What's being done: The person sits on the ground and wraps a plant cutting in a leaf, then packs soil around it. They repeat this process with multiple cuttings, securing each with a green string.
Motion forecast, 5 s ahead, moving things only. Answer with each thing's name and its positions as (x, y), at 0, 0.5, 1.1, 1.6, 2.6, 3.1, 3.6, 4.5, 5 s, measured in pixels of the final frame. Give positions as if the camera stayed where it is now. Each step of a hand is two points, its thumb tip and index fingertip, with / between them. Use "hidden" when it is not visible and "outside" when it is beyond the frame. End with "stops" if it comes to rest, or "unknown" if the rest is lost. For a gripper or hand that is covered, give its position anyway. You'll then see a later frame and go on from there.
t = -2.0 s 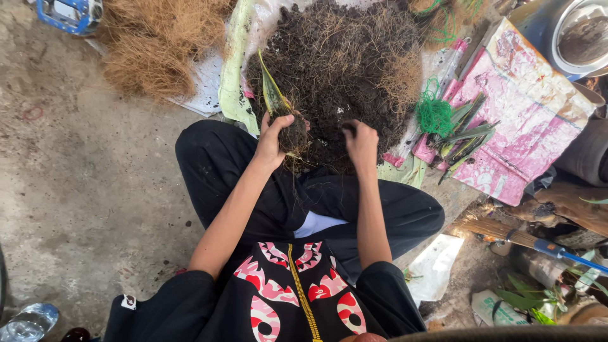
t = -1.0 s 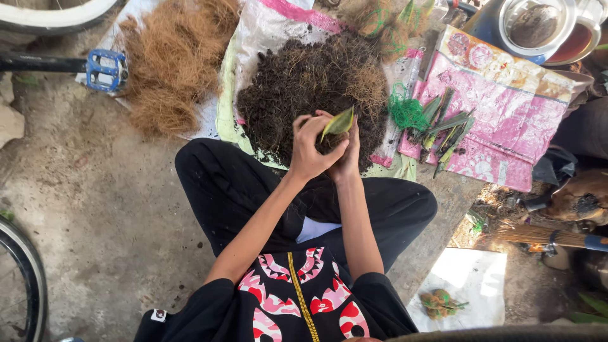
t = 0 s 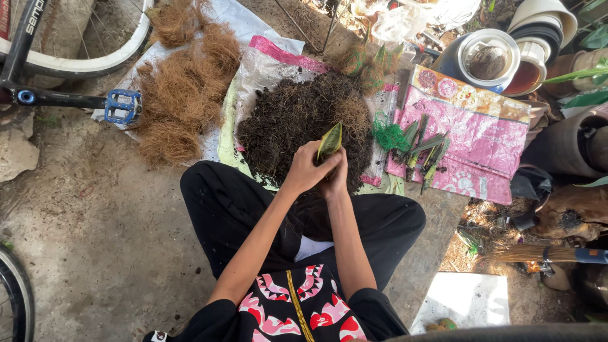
snake plant cutting with soil root ball: (328, 150) (315, 151) (293, 141) (257, 126) (258, 126) (258, 126) (270, 127) (264, 129) (263, 131)
left hand: (339, 158)/(331, 147) (332, 159)/(326, 147) (308, 161)/(299, 142) (268, 132)/(262, 127) (270, 134)/(253, 136) (269, 134)/(255, 134) (280, 136)/(276, 130) (276, 135)/(277, 135) (275, 134)/(270, 135)
right hand: (343, 149)/(328, 140) (338, 145)/(320, 140) (321, 140)/(303, 136) (301, 181)/(305, 161) (307, 178)/(323, 159) (315, 178)/(318, 167) (304, 133)/(308, 129) (280, 139)/(288, 124) (298, 152)/(303, 144)

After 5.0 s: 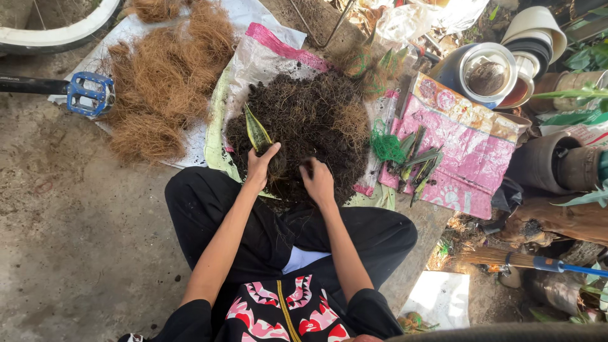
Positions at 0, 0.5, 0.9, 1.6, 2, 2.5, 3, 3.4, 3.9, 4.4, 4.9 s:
snake plant cutting with soil root ball: (263, 143) (263, 141) (262, 143) (263, 142) (263, 142) (264, 144) (269, 144) (269, 147) (263, 151) (266, 151) (296, 144)
left hand: (277, 148)/(271, 146) (279, 150)/(270, 145) (277, 150)/(266, 145) (278, 150)/(268, 146) (279, 151)/(270, 147) (279, 152)/(271, 148) (285, 156)/(275, 148) (281, 150)/(284, 148) (274, 152)/(272, 152) (282, 155)/(270, 149) (309, 151)/(305, 147)
right hand: (301, 168)/(306, 160) (301, 195)/(300, 175) (293, 195)/(302, 169) (307, 186)/(305, 174) (308, 170)/(315, 167) (304, 192)/(314, 176) (306, 165)/(308, 160) (282, 161)/(285, 148) (297, 199)/(300, 178) (307, 187)/(309, 179) (322, 161)/(326, 141)

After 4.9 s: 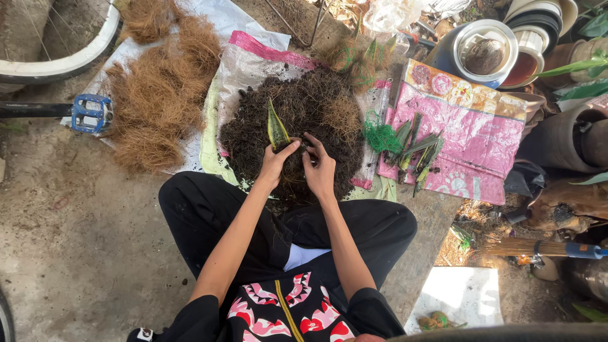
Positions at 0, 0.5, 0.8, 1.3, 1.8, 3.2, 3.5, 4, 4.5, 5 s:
snake plant cutting with soil root ball: (281, 139) (304, 148) (306, 155) (266, 141) (282, 154) (245, 138) (249, 139) (248, 139) (254, 146) (256, 146)
left hand: (296, 145)/(293, 142) (315, 155)/(308, 147) (314, 157)/(309, 145) (277, 135)/(261, 123) (290, 144)/(284, 144) (260, 146)/(240, 139) (263, 150)/(253, 140) (261, 147)/(250, 139) (251, 141)/(265, 140) (269, 152)/(264, 143)
right hand: (306, 153)/(308, 133) (322, 147)/(307, 142) (313, 148)/(296, 141) (293, 141)/(284, 130) (302, 136)/(284, 137) (285, 163)/(303, 147) (274, 168)/(288, 142) (294, 152)/(302, 150) (307, 139)/(307, 133) (298, 165)/(296, 158)

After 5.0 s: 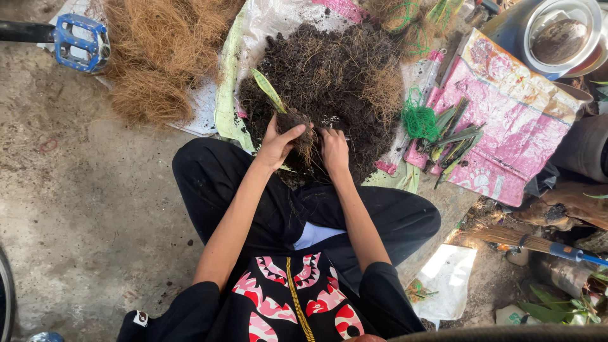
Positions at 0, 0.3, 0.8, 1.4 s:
snake plant cutting with soil root ball: (286, 117) (290, 118) (307, 115) (348, 144)
left hand: (301, 128)/(294, 112) (297, 121)/(288, 109) (316, 118)/(313, 112) (370, 156)/(358, 140)
right hand: (325, 138)/(323, 129) (332, 136)/(330, 127) (345, 148)/(355, 123) (374, 133)/(343, 117)

